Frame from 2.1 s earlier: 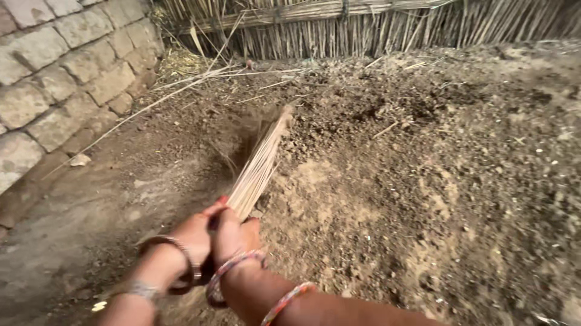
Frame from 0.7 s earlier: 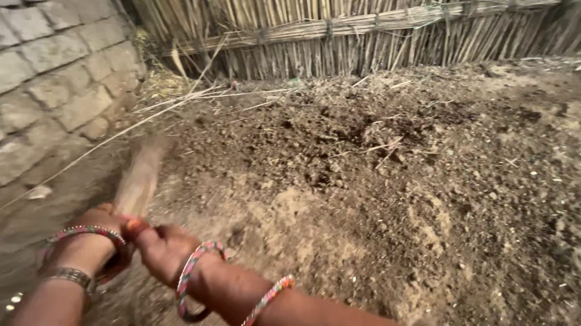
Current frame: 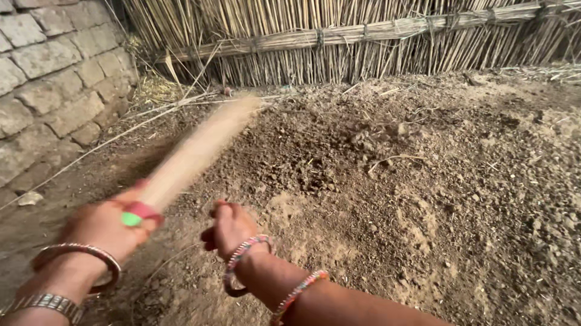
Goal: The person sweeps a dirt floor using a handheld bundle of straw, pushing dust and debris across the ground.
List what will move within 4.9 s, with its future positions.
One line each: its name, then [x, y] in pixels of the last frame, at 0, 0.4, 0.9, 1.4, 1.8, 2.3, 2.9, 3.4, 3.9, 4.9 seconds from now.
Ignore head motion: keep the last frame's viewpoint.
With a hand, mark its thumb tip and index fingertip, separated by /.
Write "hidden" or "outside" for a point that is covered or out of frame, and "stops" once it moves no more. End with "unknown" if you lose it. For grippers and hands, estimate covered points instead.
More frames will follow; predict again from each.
straw hand broom: [182, 168] [185, 187] [222, 146] [292, 175] [341, 147] [191, 217] [122, 215] [299, 198] [338, 179] [494, 166]
left hand: [154, 230]/[144, 195] [176, 229]/[164, 209] [195, 220]/[180, 180] [271, 222]/[265, 189] [287, 215]/[280, 162] [180, 280]/[169, 265] [137, 281]/[113, 272] [260, 296]/[238, 231] [346, 255]/[324, 236] [313, 176]/[268, 182]
right hand: [226, 205]/[214, 214] [226, 214]/[223, 228] [259, 230]/[252, 237] [279, 267]/[280, 261] [286, 230]/[290, 212] [255, 281]/[257, 271] [216, 289]/[222, 282] [283, 269]/[288, 256] [329, 231]/[325, 250] [445, 197]/[443, 211]

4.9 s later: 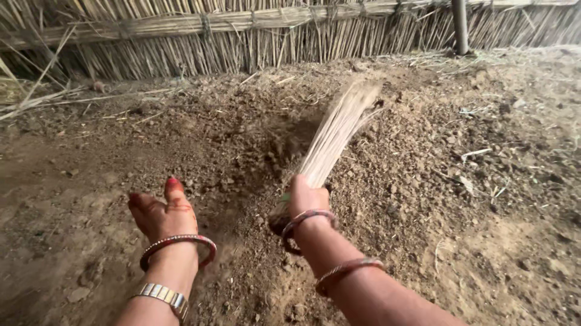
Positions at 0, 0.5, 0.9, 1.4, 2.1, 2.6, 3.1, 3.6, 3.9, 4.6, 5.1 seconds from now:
straw hand broom: [325, 152] [318, 151] [301, 133] [400, 193] [412, 146] [360, 188] [467, 158] [365, 245] [452, 170] outside [506, 230]
left hand: [171, 180]/[128, 192] [206, 171]/[164, 182] [195, 158]/[183, 179] [208, 138]/[173, 154] [308, 101]/[252, 114] [338, 92]/[271, 88] [386, 118]/[327, 103] [430, 124]/[373, 91] [414, 126]/[363, 90] [463, 172]/[423, 132] [558, 117]/[503, 86]
right hand: [292, 182]/[297, 194] [317, 185]/[322, 195] [292, 201]/[300, 198] [379, 231]/[387, 242] [410, 184]/[421, 195] [387, 248]/[396, 228] [462, 206]/[478, 211] [414, 280]/[412, 265] [457, 223]/[456, 223] outside outside

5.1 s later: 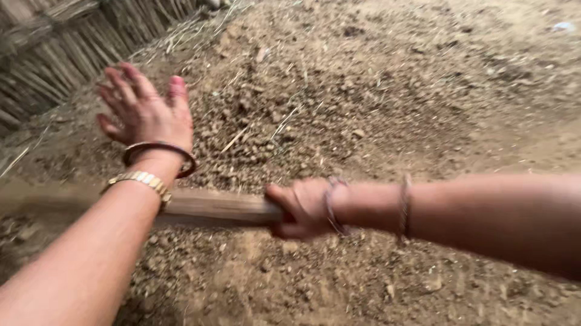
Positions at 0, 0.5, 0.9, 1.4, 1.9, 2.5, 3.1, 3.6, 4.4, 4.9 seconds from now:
straw hand broom: [186, 207] [312, 104] [267, 246] [306, 151] [406, 65] [464, 73] [490, 71] [491, 115] outside [460, 140]
left hand: [174, 78]/[119, 63] [203, 130]/[163, 112] [221, 156]/[196, 121] [257, 135]/[229, 84] [307, 101]/[274, 52] [318, 100]/[288, 55] [339, 96]/[312, 45] [352, 85]/[317, 49] [349, 74]/[308, 56] [348, 77]/[306, 58]
right hand: [275, 230]/[277, 207] [339, 152]/[356, 144] [350, 244]/[351, 229] [371, 197]/[382, 179] [435, 126]/[451, 120] [504, 129]/[520, 119] [533, 124]/[555, 119] [566, 150]/outside outside [456, 192]/[465, 196]

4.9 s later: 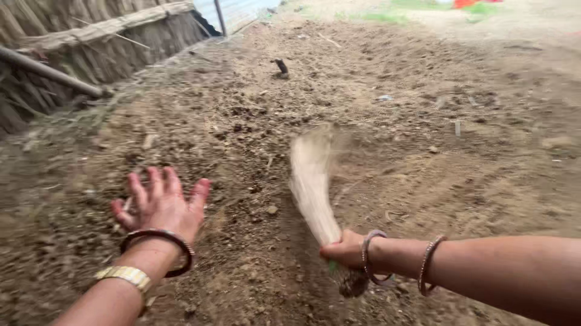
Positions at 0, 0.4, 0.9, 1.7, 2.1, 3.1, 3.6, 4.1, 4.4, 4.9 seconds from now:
straw hand broom: [318, 210] [282, 246] [397, 176] [387, 167] [273, 231] [139, 265] [125, 279] [84, 319] [133, 214] [257, 171]
left hand: [204, 181]/[165, 166] [205, 183]/[168, 163] [210, 187]/[173, 154] [206, 194]/[172, 158] [205, 206]/[174, 162] [43, 251]/outside [1, 281]/outside outside [41, 239]/outside [158, 248]/[128, 253]
right hand: [324, 257]/[335, 257] [346, 276]/[349, 259] [393, 216]/[404, 231] [392, 212]/[406, 221] [292, 284]/[313, 270] [199, 312]/[217, 303] [181, 297]/[197, 281] outside/[182, 318] [155, 265]/[186, 251] [256, 204]/[263, 211]

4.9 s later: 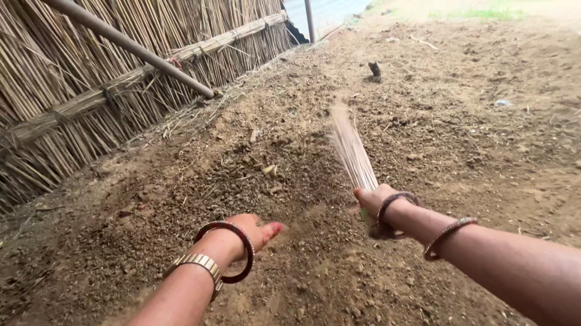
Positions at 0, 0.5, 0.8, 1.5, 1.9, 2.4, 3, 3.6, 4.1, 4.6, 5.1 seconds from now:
straw hand broom: [358, 166] [290, 172] [276, 195] [90, 228] outside [23, 275] [99, 269] [72, 281] [114, 255] [85, 269] [115, 223]
left hand: [282, 225]/[256, 226] [296, 185]/[301, 215] [294, 201]/[280, 217] [84, 294]/[48, 258] outside outside outside outside/[29, 325] [106, 311]/[91, 270] [99, 306]/[65, 283] [116, 279]/[94, 246]
right hand: [356, 198]/[361, 204] [304, 192]/[288, 224] [291, 208]/[278, 232] [222, 245]/[228, 240] [163, 266]/[168, 259] [150, 255]/[151, 251] [171, 253]/[166, 249] [186, 251]/[177, 246] [185, 255]/[176, 257] [177, 276]/[167, 284] [203, 266]/[194, 270]

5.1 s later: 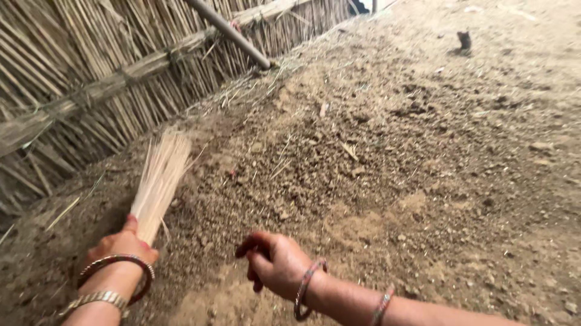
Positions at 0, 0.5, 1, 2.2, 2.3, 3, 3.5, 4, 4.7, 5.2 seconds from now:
straw hand broom: [154, 195] [193, 181] [261, 178] [303, 180] [264, 209] [259, 259] [282, 202] [352, 185] [370, 177] [333, 220]
left hand: [153, 255]/[132, 217] [187, 241]/[170, 202] [263, 240]/[242, 205] [131, 181]/[135, 198] [130, 174]/[123, 192] [158, 171]/[128, 179] [163, 171]/[144, 176] [188, 158]/[162, 159] [206, 152]/[181, 153] [204, 154]/[174, 153]
right hand: [251, 255]/[240, 258] [267, 247]/[255, 250] [276, 232]/[275, 248] [304, 229]/[321, 207] [291, 261]/[300, 228] [307, 303]/[297, 257] [325, 245]/[315, 208] [390, 219]/[386, 200] [410, 211]/[397, 178] [404, 260]/[369, 219]

